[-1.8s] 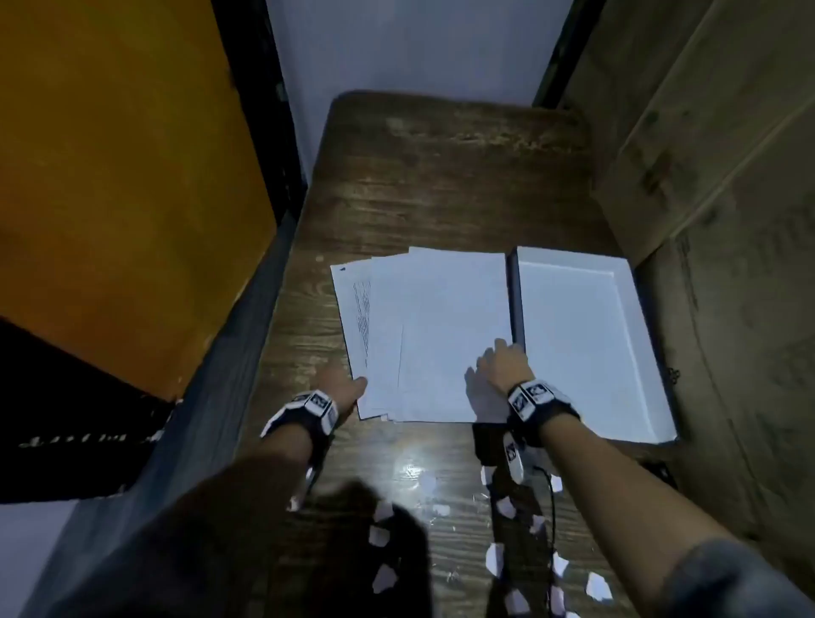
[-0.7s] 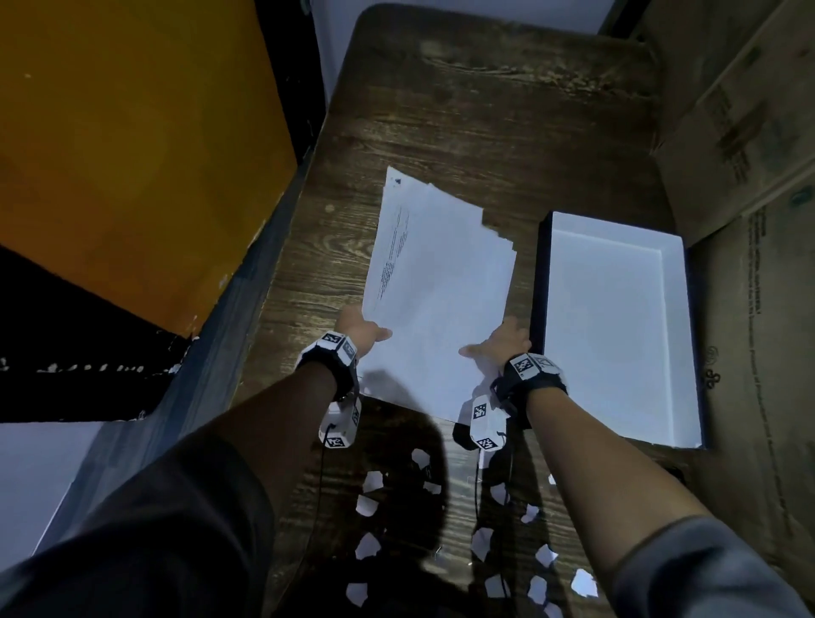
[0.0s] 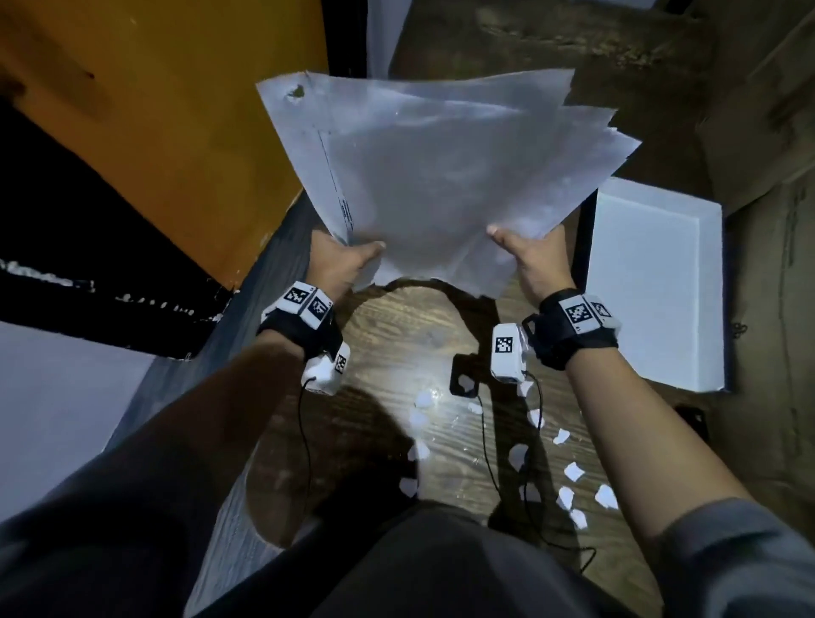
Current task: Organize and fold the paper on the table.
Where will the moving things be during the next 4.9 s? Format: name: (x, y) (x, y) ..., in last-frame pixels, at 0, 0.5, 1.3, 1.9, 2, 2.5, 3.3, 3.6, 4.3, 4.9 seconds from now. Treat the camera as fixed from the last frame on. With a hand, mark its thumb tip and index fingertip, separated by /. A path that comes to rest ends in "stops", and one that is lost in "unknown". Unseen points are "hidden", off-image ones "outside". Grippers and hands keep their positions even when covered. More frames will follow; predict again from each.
stack of white paper sheets: (443, 178) (421, 256) (412, 274) (397, 244) (397, 256) (411, 265) (418, 271) (417, 295) (425, 271) (424, 242)
left hand: (381, 241)/(366, 247) (367, 280)/(366, 265) (349, 304)/(352, 265) (361, 260)/(346, 175) (359, 247)/(359, 194) (319, 259)/(306, 240) (321, 293)/(316, 280) (318, 303)/(324, 279) (338, 280)/(333, 251) (401, 195)/(415, 171)
right hand: (484, 224)/(509, 224) (464, 286)/(471, 248) (456, 300)/(469, 262) (454, 248)/(434, 236) (445, 247)/(430, 234) (510, 294)/(525, 257) (505, 291)/(513, 272) (505, 298)/(511, 283) (497, 312)/(503, 299) (458, 230)/(468, 203)

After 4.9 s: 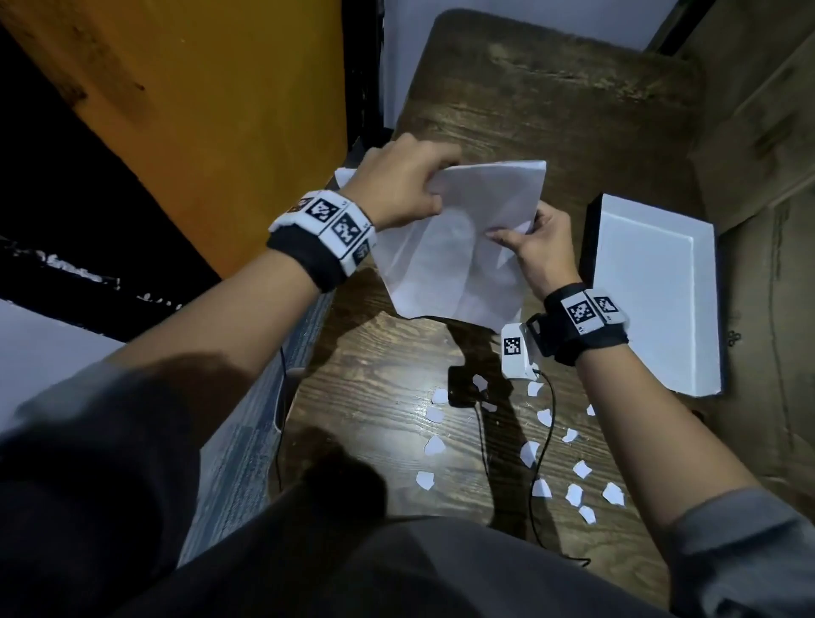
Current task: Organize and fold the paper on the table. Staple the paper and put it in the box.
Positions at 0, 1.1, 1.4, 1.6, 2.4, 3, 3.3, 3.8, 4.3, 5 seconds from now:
stack of white paper sheets: (456, 242) (460, 248) (461, 232) (456, 246) (458, 231) (441, 281) (439, 281) (438, 281) (440, 281) (424, 290)
black stapler: (692, 438) (692, 438) (692, 438) (692, 438) (692, 438) (692, 438) (688, 431) (683, 422) (578, 250) (493, 178)
left hand: (440, 199)/(453, 178) (397, 234)/(398, 198) (397, 229)/(391, 202) (398, 248)/(392, 232) (415, 236)/(408, 208) (420, 248)/(422, 247) (424, 251)/(415, 252) (420, 257)/(426, 231) (418, 256)/(420, 210) (417, 258)/(420, 210)
right hand: (486, 233)/(495, 209) (508, 250)/(526, 219) (512, 242)/(524, 216) (496, 269)/(500, 252) (496, 274)/(500, 253) (506, 319)/(503, 306) (658, 404)/(679, 399) (678, 431)/(694, 433) (547, 247)/(562, 241) (471, 166)/(477, 171)

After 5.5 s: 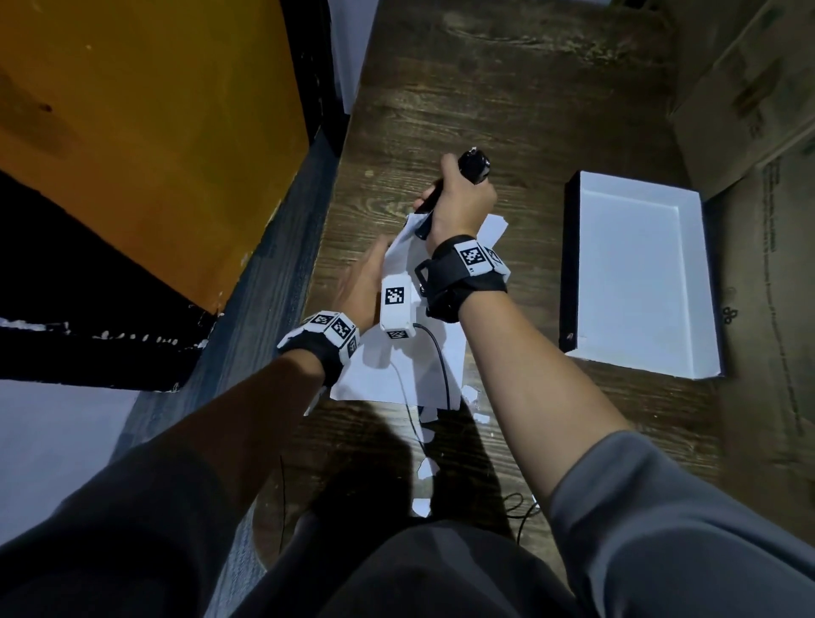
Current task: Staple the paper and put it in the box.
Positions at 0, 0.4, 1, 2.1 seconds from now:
stack of white paper sheets: (405, 319) (412, 295) (425, 278) (662, 264)
black stapler: (456, 187) (522, 212) (683, 441) hidden
left hand: (405, 268)/(403, 248) (378, 273)/(380, 241) (401, 254)/(396, 218) (606, 298)/(593, 265)
right hand: (437, 167)/(440, 179) (492, 202)/(511, 197) (673, 452)/(690, 445) (667, 318)/(674, 299)

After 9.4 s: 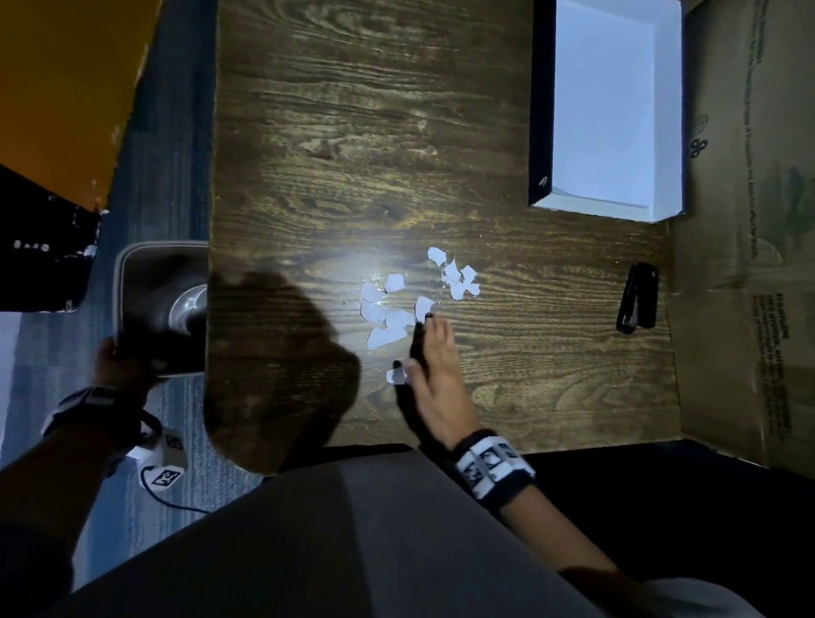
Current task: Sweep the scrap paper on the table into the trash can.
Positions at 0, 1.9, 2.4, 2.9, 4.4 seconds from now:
white paper scraps: (414, 306) (376, 296) (378, 298) (386, 299) (291, 310)
small metal trash can: (166, 308) (173, 289) (176, 293) stops
left hand: (161, 364)/(146, 349) (138, 351)/(141, 332) (143, 335)/(134, 328) (139, 339)/(133, 330) (146, 346)/(140, 337)
right hand: (410, 361)/(425, 321) (379, 299)/(397, 264) (396, 269)/(432, 237) (411, 307)/(450, 283) (302, 328)/(296, 299)

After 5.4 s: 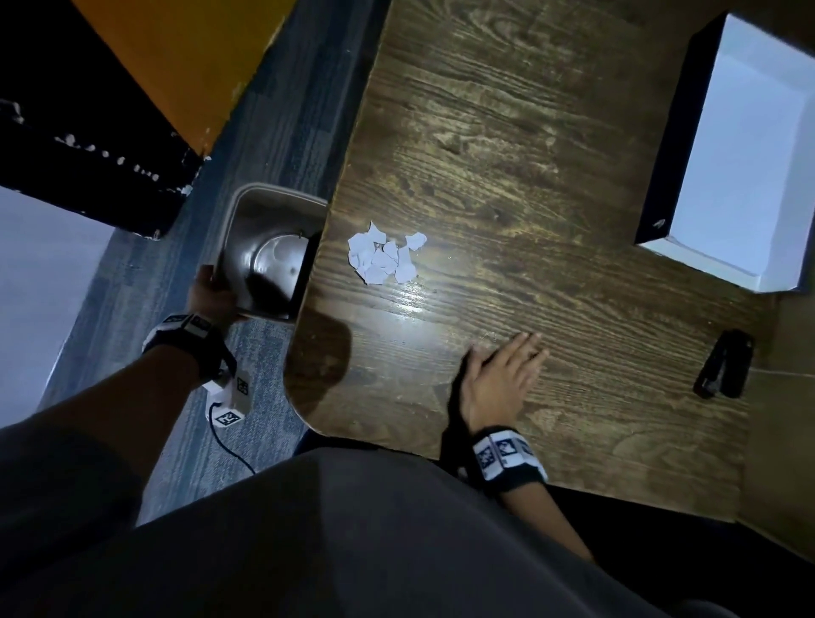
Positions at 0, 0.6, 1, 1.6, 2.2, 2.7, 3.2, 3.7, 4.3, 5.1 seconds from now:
white paper scraps: (382, 256) (382, 256) (369, 254) (286, 250) (269, 262) stops
small metal trash can: (271, 252) (269, 247) (265, 255) (269, 248) (274, 245) (277, 231) (277, 232) (269, 260) (264, 283) hidden
left hand: (239, 301)/(232, 284) (227, 285)/(227, 271) (224, 300)/(223, 274) (225, 296)/(228, 270) (234, 301)/(236, 275) (225, 278)/(227, 252) (236, 283)/(235, 266) (240, 297)/(231, 284) (243, 326)/(239, 311) unknown
right hand: (477, 350)/(525, 340) (486, 275)/(528, 262) (390, 278)/(427, 248) (279, 258)/(308, 217) (280, 271)/(264, 245) (358, 256)/(403, 232) (274, 269)/(276, 262) (467, 357)/(487, 318) (419, 358)/(460, 333) (253, 342)/(249, 321)

